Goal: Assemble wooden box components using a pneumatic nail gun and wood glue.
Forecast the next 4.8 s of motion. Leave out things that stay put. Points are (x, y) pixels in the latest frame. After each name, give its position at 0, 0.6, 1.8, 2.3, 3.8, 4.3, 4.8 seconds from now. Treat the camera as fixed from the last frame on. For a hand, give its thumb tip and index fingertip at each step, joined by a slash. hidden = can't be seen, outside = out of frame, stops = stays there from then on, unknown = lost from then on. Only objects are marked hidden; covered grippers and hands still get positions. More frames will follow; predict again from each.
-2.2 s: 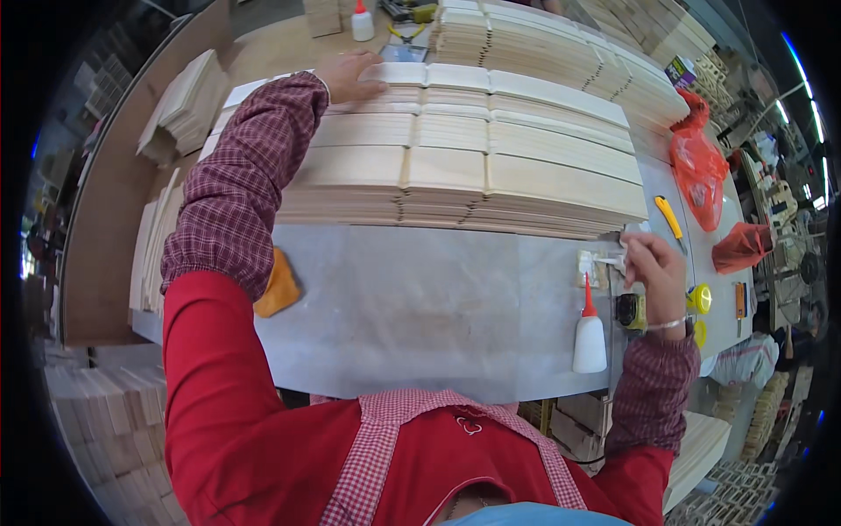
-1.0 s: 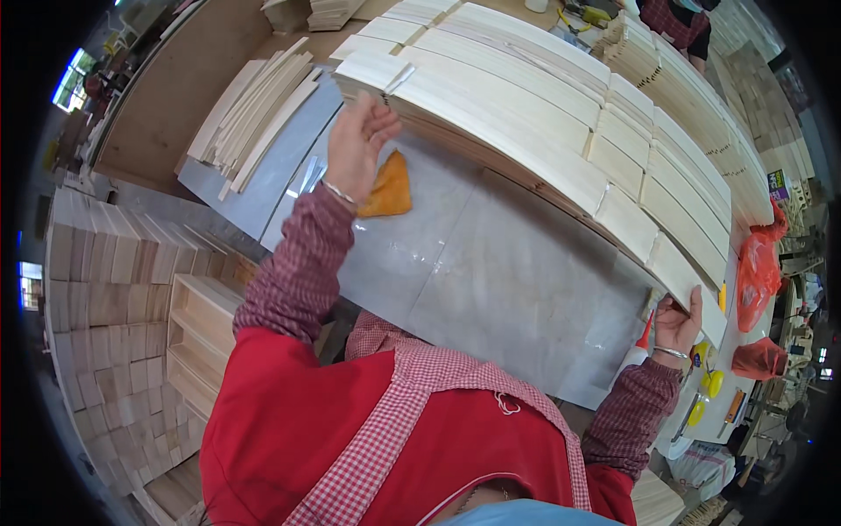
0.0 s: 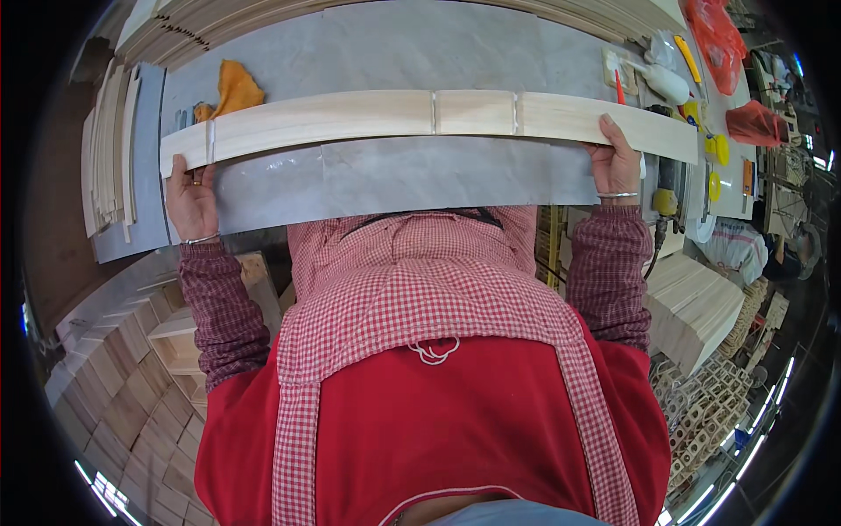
grooved wooden strip that folds into a box frame: (420, 113) (408, 109) (396, 76) (405, 80) (388, 84) stops
left hand: (177, 159)/(184, 152) (180, 157)/(182, 151) (309, 129)/(294, 73) (333, 128)/(322, 65) (349, 127)/(329, 58) stops
right hand: (605, 121)/(604, 111) (604, 96)/(624, 64) (441, 111)/(425, 40) (426, 119)/(407, 59) (442, 121)/(415, 65) (448, 120)/(421, 63) (450, 120)/(424, 64)

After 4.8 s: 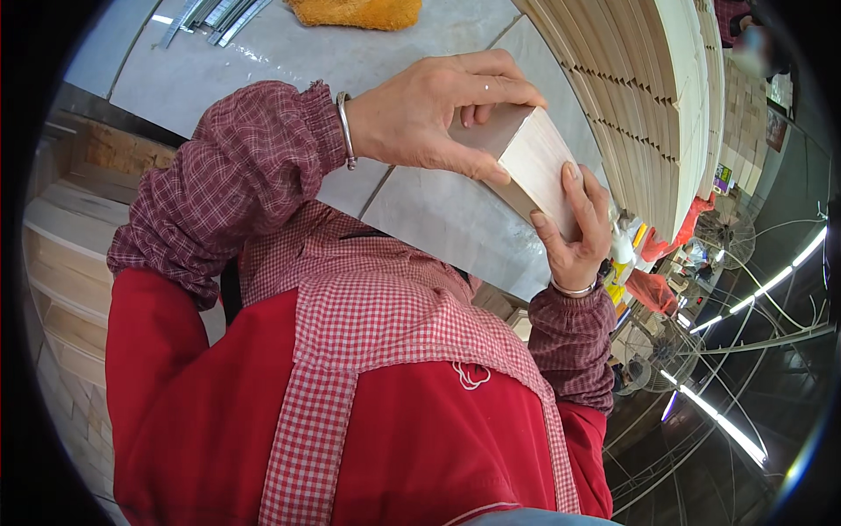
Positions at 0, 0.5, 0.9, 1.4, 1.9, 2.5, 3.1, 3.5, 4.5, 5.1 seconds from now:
grooved wooden strip that folds into a box frame: (539, 168) (535, 165) (539, 168) (541, 179) (552, 193) (551, 194) (543, 180) (541, 180) (533, 161) (536, 158)
yellow pneumatic nail gun: (616, 293) (616, 293) (616, 293) (616, 293) (604, 282) (596, 276) (683, 246) (672, 195) (636, 232) (642, 251)
left hand: (480, 161)/(543, 112) (484, 159)/(540, 106) (485, 158)/(529, 110) (505, 133)/(500, 109) (497, 110)/(488, 96) (493, 109)/(483, 100) (505, 122)/(494, 116) (509, 132)/(500, 127) (512, 127)/(504, 115) (511, 130)/(508, 113)
right hand: (529, 216)/(560, 170) (529, 210)/(560, 164) (529, 205)/(560, 162) (523, 198)/(556, 157) (620, 240)/(640, 227) (580, 286)/(589, 286) (642, 288)/(649, 280) (628, 260)/(630, 258) (605, 307)/(604, 262) (605, 321)/(613, 286)

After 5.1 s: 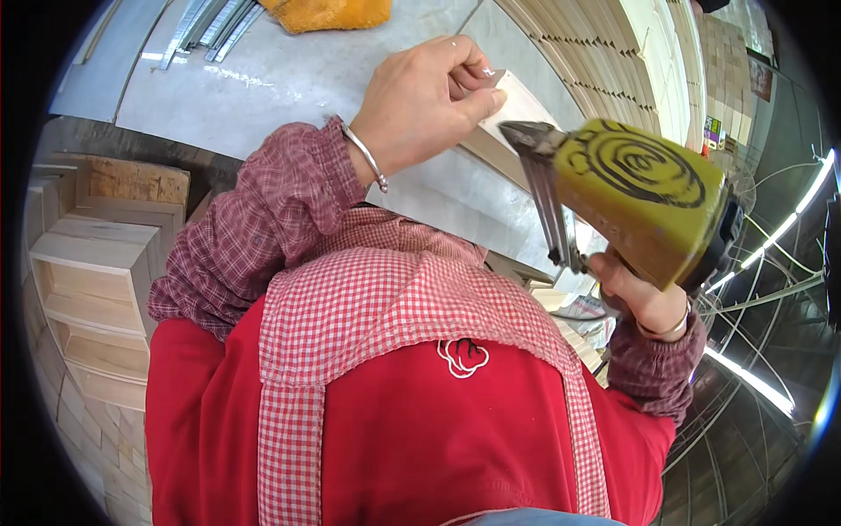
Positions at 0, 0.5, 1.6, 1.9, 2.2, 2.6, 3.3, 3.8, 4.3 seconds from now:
grooved wooden strip that folds into a box frame: (513, 121) (519, 126) (502, 160) (507, 124) (496, 105) (510, 110) (495, 126) stops
yellow pneumatic nail gun: (631, 195) (628, 206) (611, 252) (608, 251) (601, 244) (615, 256) stops
left hand: (484, 98)/(479, 84) (467, 134)/(490, 114) (424, 137)/(442, 100) (459, 85)/(460, 46) (468, 41)/(459, 18) (464, 35)/(464, 14) (394, 89)/(399, 91) (398, 81)/(399, 78) (376, 64)/(383, 60)
right hand: (607, 271)/(610, 235) (597, 270)/(602, 245) (598, 251)/(599, 256) (592, 253)/(601, 260) (588, 248)/(600, 255) (608, 182)/(598, 170) (580, 203)/(558, 194) (569, 212)/(561, 199) (567, 239)/(581, 241)

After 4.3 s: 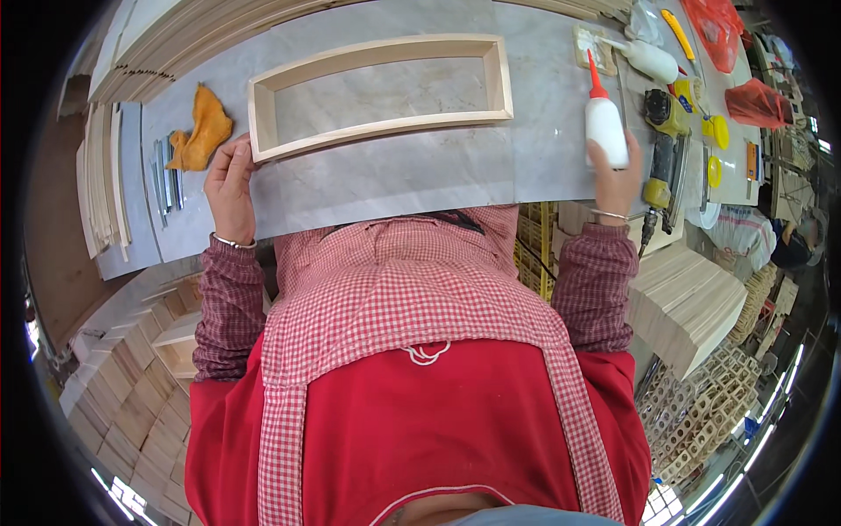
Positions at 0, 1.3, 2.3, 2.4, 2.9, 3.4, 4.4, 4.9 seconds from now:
white glue bottle with red nozzle: (605, 129) (426, 65) (427, 1) (435, 3) (525, 21) (604, 61) (629, 134) (610, 137)
left hand: (238, 150)/(246, 141) (249, 165)/(246, 157) (254, 170)/(250, 161) (254, 170)/(250, 161) (251, 170)/(251, 162) (247, 171)/(247, 164) (244, 170)/(244, 161) (250, 163)/(250, 157)
right hand: (596, 144)/(624, 137) (395, 47)/(421, 31) outside outside (520, 1)/outside (618, 50)/(628, 42) (648, 134)/(655, 122) (624, 138)/(627, 114)

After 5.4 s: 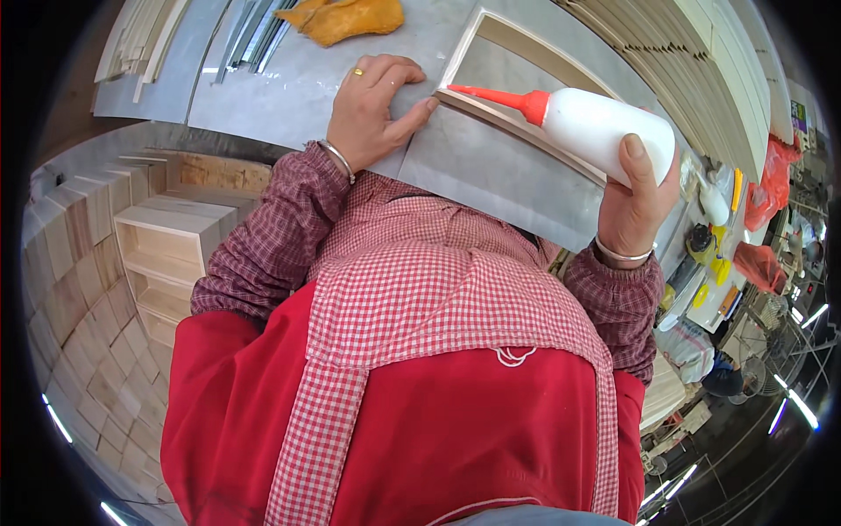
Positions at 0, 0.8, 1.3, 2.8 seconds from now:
white glue bottle with red nozzle: (599, 131) (660, 236) (669, 272) (638, 210)
left hand: (429, 102)/(420, 80) (418, 99)/(413, 77) (406, 96)/(397, 71) (383, 75)/(379, 56)
right hand: (632, 141)/(639, 112) (684, 249)/(698, 236) (690, 287)/(702, 280) (642, 405)/(637, 423)

